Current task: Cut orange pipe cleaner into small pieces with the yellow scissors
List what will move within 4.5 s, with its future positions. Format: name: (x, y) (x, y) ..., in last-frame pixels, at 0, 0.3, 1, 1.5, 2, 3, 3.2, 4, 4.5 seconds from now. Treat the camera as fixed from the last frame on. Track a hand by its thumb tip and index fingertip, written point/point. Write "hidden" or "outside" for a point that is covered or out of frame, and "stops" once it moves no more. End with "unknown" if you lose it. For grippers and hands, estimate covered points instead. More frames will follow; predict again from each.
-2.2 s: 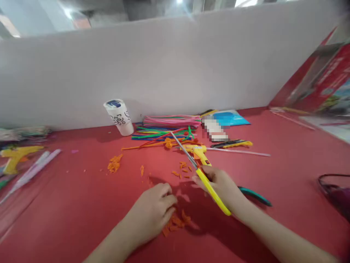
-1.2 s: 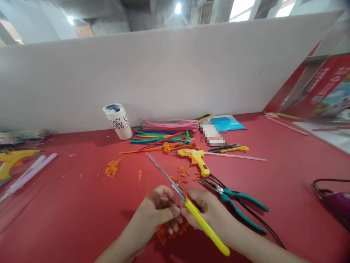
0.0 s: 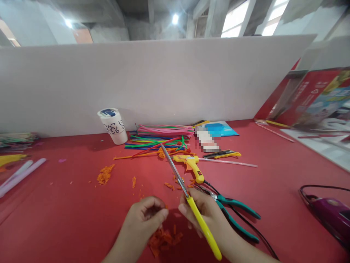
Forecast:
yellow-handled scissors: (189, 199) (180, 205) (177, 210) (176, 210) (177, 209) (190, 198) (188, 202) (177, 208) (176, 210)
small orange pipe cleaner piece: (166, 208) (148, 188) (140, 182) (140, 184) (139, 183) (174, 214) (176, 219) (138, 182) (137, 183)
left hand: (167, 210)/(165, 216) (150, 192)/(150, 193) (143, 188)/(143, 187) (142, 188)/(142, 188) (141, 188)/(142, 187) (174, 219)/(175, 226) (177, 220)/(178, 229) (141, 188)/(140, 191) (140, 188)/(140, 191)
right hand: (177, 207)/(190, 211) (175, 219)/(188, 213) (178, 220)/(186, 213) (180, 217)/(187, 214) (182, 215)/(188, 214) (174, 212)/(177, 211) (175, 219)/(180, 218) (179, 218)/(187, 216) (178, 220)/(186, 213)

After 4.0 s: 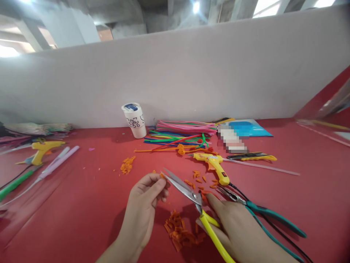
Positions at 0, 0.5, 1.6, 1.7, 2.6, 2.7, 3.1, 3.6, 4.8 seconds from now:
yellow-handled scissors: (199, 207) (199, 208) (198, 209) (198, 209) (217, 206) (215, 208) (208, 210) (199, 210) (200, 211)
small orange pipe cleaner piece: (162, 176) (162, 176) (162, 177) (162, 176) (202, 217) (202, 217) (185, 198) (163, 178) (162, 177)
left hand: (166, 181)/(164, 184) (164, 182)/(164, 185) (165, 181)/(164, 182) (165, 181)/(165, 182) (204, 221)/(204, 229) (203, 223)/(203, 227) (187, 203)/(186, 204) (165, 181)/(165, 183) (166, 182)/(166, 184)
right hand: (202, 217)/(210, 217) (201, 219)/(210, 214) (200, 219)/(209, 217) (199, 219)/(209, 216) (201, 217)/(209, 221) (202, 220)/(209, 221) (201, 220)/(219, 221) (201, 222)/(211, 219) (200, 223)/(212, 221)

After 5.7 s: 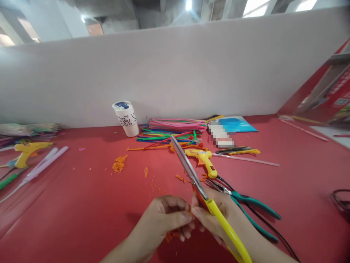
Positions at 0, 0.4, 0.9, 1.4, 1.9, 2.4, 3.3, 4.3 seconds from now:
yellow-handled scissors: (207, 200) (199, 203) (189, 202) (188, 203) (188, 203) (188, 203) (202, 206) (207, 174)
small orange pipe cleaner piece: (190, 210) (174, 191) (153, 173) (151, 172) (151, 173) (150, 173) (190, 213) hidden
left hand: (193, 214)/(193, 219) (177, 197)/(174, 197) (155, 178)/(156, 180) (152, 177)/(152, 176) (154, 178)/(154, 176) (155, 177)/(155, 176) (191, 220)/(190, 222) (154, 180)/(153, 176)
right hand: (188, 211)/(196, 214) (190, 211)/(208, 212) (189, 213)/(199, 209) (189, 213)/(198, 209) (188, 213)/(198, 210) (188, 212)/(198, 211) (193, 218)/(197, 218) (204, 181)/(209, 184)

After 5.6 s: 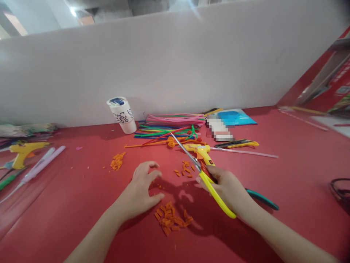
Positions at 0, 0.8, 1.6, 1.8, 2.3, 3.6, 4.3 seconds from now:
yellow-handled scissors: (201, 173) (189, 192) (191, 189) (191, 190) (191, 185) (190, 187) (191, 193)
small orange pipe cleaner piece: hidden (182, 206) (183, 201) (181, 197) (179, 197) (186, 198) (184, 201)
left hand: (160, 194)/(163, 182) (178, 209)/(180, 212) (184, 202)/(186, 209) (180, 197)/(177, 203) (179, 198)/(176, 203) (178, 202)/(183, 201) (185, 203)/(184, 206)
right hand: (199, 180)/(205, 184) (191, 210)/(191, 208) (188, 203)/(190, 203) (189, 203)/(193, 202) (183, 197)/(187, 201) (190, 202)/(191, 200) (186, 202)/(195, 202)

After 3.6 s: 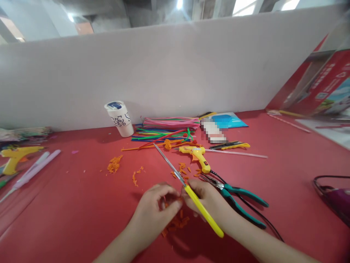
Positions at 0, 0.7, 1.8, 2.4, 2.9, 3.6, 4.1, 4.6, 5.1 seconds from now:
yellow-handled scissors: (186, 188) (187, 193) (182, 197) (182, 199) (182, 199) (195, 188) (197, 193) (187, 197) (181, 198)
small orange pipe cleaner piece: (182, 199) (181, 201) (147, 170) (146, 169) (145, 168) (172, 190) (184, 204) (156, 177) (146, 169)
left hand: (175, 202)/(180, 201) (182, 203)/(180, 206) (148, 175)/(148, 178) (147, 173)/(149, 175) (146, 174)/(148, 174) (172, 192)/(173, 195) (184, 207)/(185, 209) (159, 182)/(155, 182) (148, 175)/(146, 178)
right hand: (187, 202)/(188, 200) (182, 202)/(191, 202) (183, 206)/(191, 201) (183, 207)/(191, 201) (184, 207)/(193, 204) (184, 195)/(187, 199) (184, 205)/(189, 205) (182, 205)/(197, 204) (182, 206)/(189, 200)

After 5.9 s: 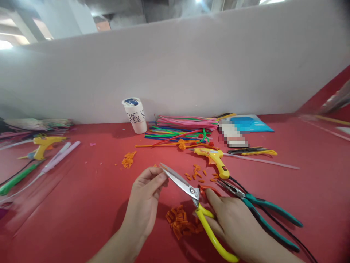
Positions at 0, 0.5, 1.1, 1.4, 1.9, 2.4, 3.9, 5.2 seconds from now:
yellow-handled scissors: (197, 202) (213, 196) (215, 196) (207, 200) (197, 202) (198, 202) (204, 199) (226, 198)
small orange pipe cleaner piece: (164, 168) (182, 182) (202, 208) (179, 182) (163, 168) (163, 167) (168, 172) (202, 207)
left hand: (165, 175)/(164, 178) (183, 187)/(182, 187) (208, 214)/(203, 213) (181, 188)/(177, 187) (165, 174)/(165, 175) (165, 174)/(166, 174) (170, 178)/(169, 179) (201, 210)/(208, 220)
right hand: (200, 209)/(207, 205) (200, 200)/(209, 209) (204, 208)/(210, 210) (201, 211)/(218, 211) (198, 210)/(206, 205) (199, 210)/(206, 203) (197, 206)/(208, 216) (205, 202)/(209, 209)

